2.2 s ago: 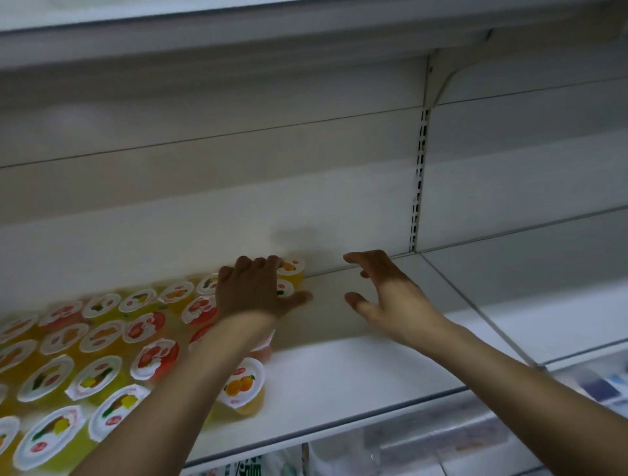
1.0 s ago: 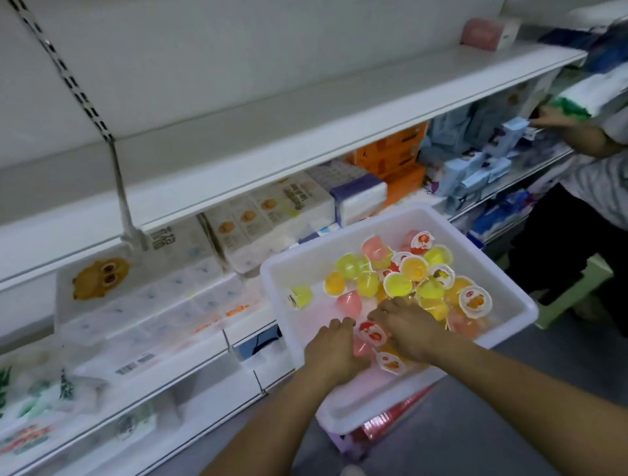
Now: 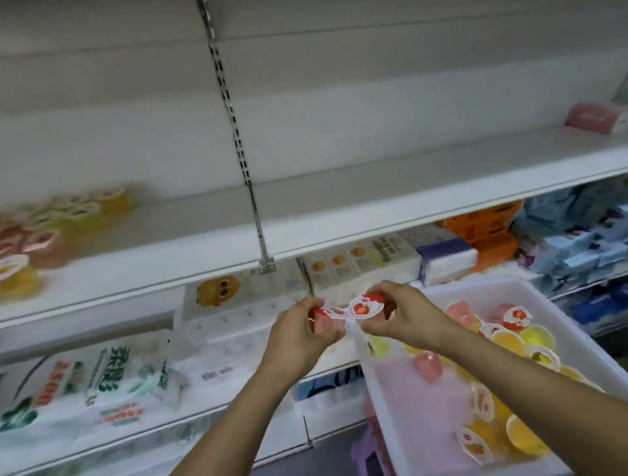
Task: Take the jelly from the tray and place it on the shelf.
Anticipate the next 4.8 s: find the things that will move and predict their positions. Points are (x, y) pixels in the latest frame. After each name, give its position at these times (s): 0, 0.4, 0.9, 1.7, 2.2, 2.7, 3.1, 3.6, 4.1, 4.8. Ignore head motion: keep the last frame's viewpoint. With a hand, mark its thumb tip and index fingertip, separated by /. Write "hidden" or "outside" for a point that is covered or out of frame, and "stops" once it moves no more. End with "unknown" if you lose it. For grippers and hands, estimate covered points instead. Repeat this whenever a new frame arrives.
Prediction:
red jelly cup: (368, 307) (202, 247) (68, 228) (64, 231) stops
red jelly cup: (330, 320) (143, 267) outside (25, 255) (37, 258) stops
orange jelly cup: hidden hidden hidden hidden hidden hidden hidden hidden (468, 360) (246, 217)
orange jelly cup: (476, 444) (476, 444) (476, 444) (476, 444) (476, 444) (476, 444) (476, 444) (482, 426) (416, 364) (181, 225)
left hand: (344, 328)/(326, 298) (160, 271)/(141, 248) outside (42, 257)/(21, 232) (60, 266)/(28, 239) (250, 305)/(245, 267) (425, 375)/(415, 340) (498, 440)/(472, 413) (428, 380)/(412, 355) (218, 238)/(202, 221)
right hand: (362, 327)/(365, 303) (185, 266)/(198, 240) (47, 246)/(66, 219) (67, 244)/(80, 197) (93, 246)/(96, 203) (287, 284)/(294, 249) (453, 376)/(453, 342) (481, 391)/(472, 378) (457, 370)/(453, 346) (249, 227)/(249, 207)

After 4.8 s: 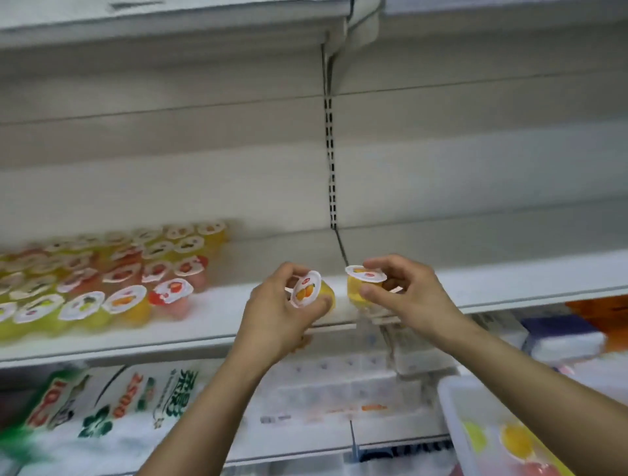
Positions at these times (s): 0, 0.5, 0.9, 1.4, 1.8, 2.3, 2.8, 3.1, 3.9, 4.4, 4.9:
orange jelly cup: (365, 283) (250, 230) (242, 224) stops
orange jelly cup: (311, 292) (178, 236) (166, 215) (219, 233) (223, 240) stops
orange jelly cup: hidden hidden hidden hidden hidden hidden outside outside outside (418, 346) (248, 266)
orange jelly cup: hidden hidden hidden hidden hidden hidden outside outside (529, 475) (361, 351) (191, 301)
left hand: (331, 300)/(316, 280) (198, 241)/(187, 220) (186, 220)/(171, 201) (225, 240)/(217, 221) (231, 244)/(224, 221) (302, 276)/(289, 232) (544, 452)/(521, 393) outside/(540, 471) outside/(511, 439) (376, 361)/(352, 319) (219, 308)/(199, 272)
right hand: (360, 290)/(363, 269) (236, 237)/(244, 221) (232, 231)/(238, 221) (257, 237)/(258, 218) (261, 238)/(259, 215) (326, 272)/(324, 240) (581, 463)/(562, 415) outside outside/(591, 459) (400, 359)/(417, 325) (235, 281)/(242, 252)

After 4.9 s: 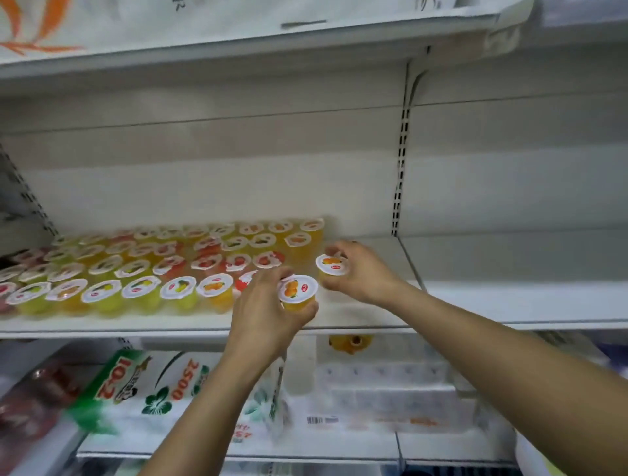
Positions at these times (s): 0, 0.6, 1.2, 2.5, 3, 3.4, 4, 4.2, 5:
orange jelly cup: (333, 267) (304, 259) stops
orange jelly cup: (296, 292) (268, 267) (293, 281) hidden hidden hidden (292, 285) stops
green jelly cup: outside outside outside outside outside outside (584, 391) (518, 352) (346, 226)
red jelly cup: outside outside outside outside outside outside (528, 388) (459, 342) (274, 230)
left hand: (316, 302)/(296, 268) (288, 275)/(271, 249) (308, 285)/(289, 263) outside outside outside (589, 415)/(569, 384) (493, 356)/(495, 335) (286, 234)/(275, 211)
right hand: (321, 279)/(326, 253) (291, 267)/(300, 241) (336, 262)/(339, 244) outside outside outside (560, 412)/(569, 389) (501, 377)/(499, 350) (338, 235)/(346, 230)

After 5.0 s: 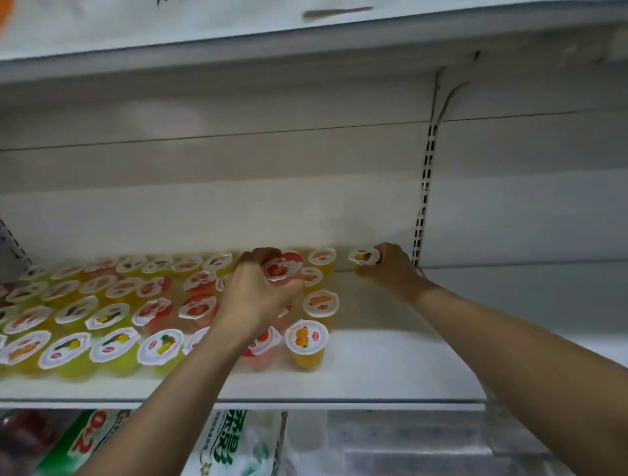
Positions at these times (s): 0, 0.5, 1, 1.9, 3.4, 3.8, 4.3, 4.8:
red jelly cup: (282, 268) (293, 254) (349, 266) (348, 273) stops
orange jelly cup: hidden hidden hidden hidden outside outside (496, 356) (369, 291)
orange jelly cup: outside outside outside outside outside outside (429, 355) (302, 292)
left hand: (298, 279)/(283, 249) (312, 262)/(294, 235) (359, 279)/(339, 256) (582, 391)/(557, 324) outside outside (492, 395)/(468, 361) (331, 314)/(305, 272)
right hand: (356, 270)/(365, 264) (345, 271)/(363, 247) (396, 272)/(395, 253) outside/(609, 352) outside outside (500, 344)/(493, 357) (360, 307)/(371, 275)

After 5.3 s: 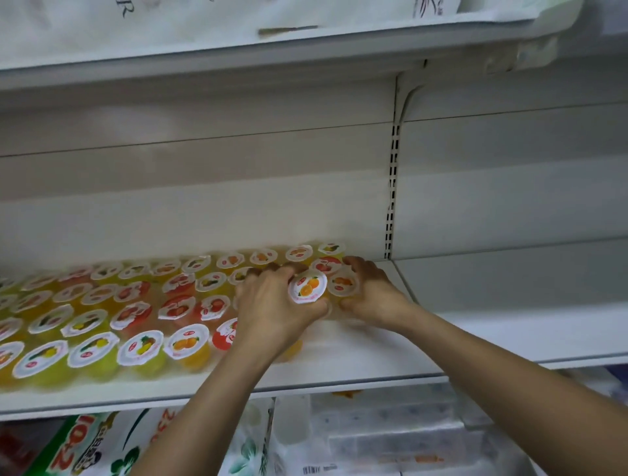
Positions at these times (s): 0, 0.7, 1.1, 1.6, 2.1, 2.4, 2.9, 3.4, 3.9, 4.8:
orange jelly cup: (308, 289) (336, 314) (329, 319) stops
green jelly cup: outside outside outside outside outside outside outside (441, 302) (363, 252) (361, 247)
orange jelly cup: outside outside outside outside outside outside outside (387, 311) (306, 251) (365, 264)
left hand: (333, 299)/(312, 268) (342, 334)/(326, 308) (466, 369)/(445, 318) outside outside outside outside/(588, 444) (407, 321)/(380, 295) (327, 260)/(306, 237) (379, 270)/(355, 239)
right hand: (337, 300)/(344, 258) (397, 310)/(392, 272) (499, 360)/(484, 319) outside outside outside outside/(623, 430) (428, 313)/(435, 287) (359, 263)/(366, 244) (408, 264)/(408, 236)

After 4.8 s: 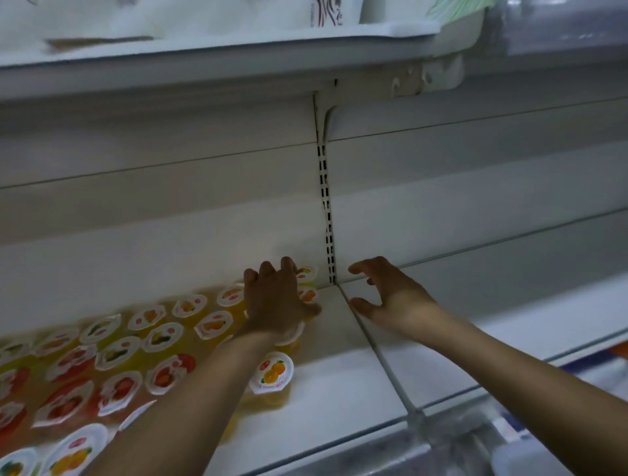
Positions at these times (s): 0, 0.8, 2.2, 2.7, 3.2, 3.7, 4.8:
green jelly cup: hidden hidden outside outside (373, 333) (331, 323) (373, 338)
green jelly cup: outside outside outside (548, 468) (340, 400) (307, 357) (360, 374)
left hand: (322, 304)/(293, 271) (411, 326)/(388, 269) outside outside/(557, 458) (378, 408)/(336, 362) (337, 362)/(299, 327) (522, 423)/(458, 352)
right hand: (350, 296)/(347, 264) (438, 334)/(430, 294) outside outside/(611, 423) (357, 344)/(354, 317) (312, 336)/(315, 298) (537, 422)/(504, 366)

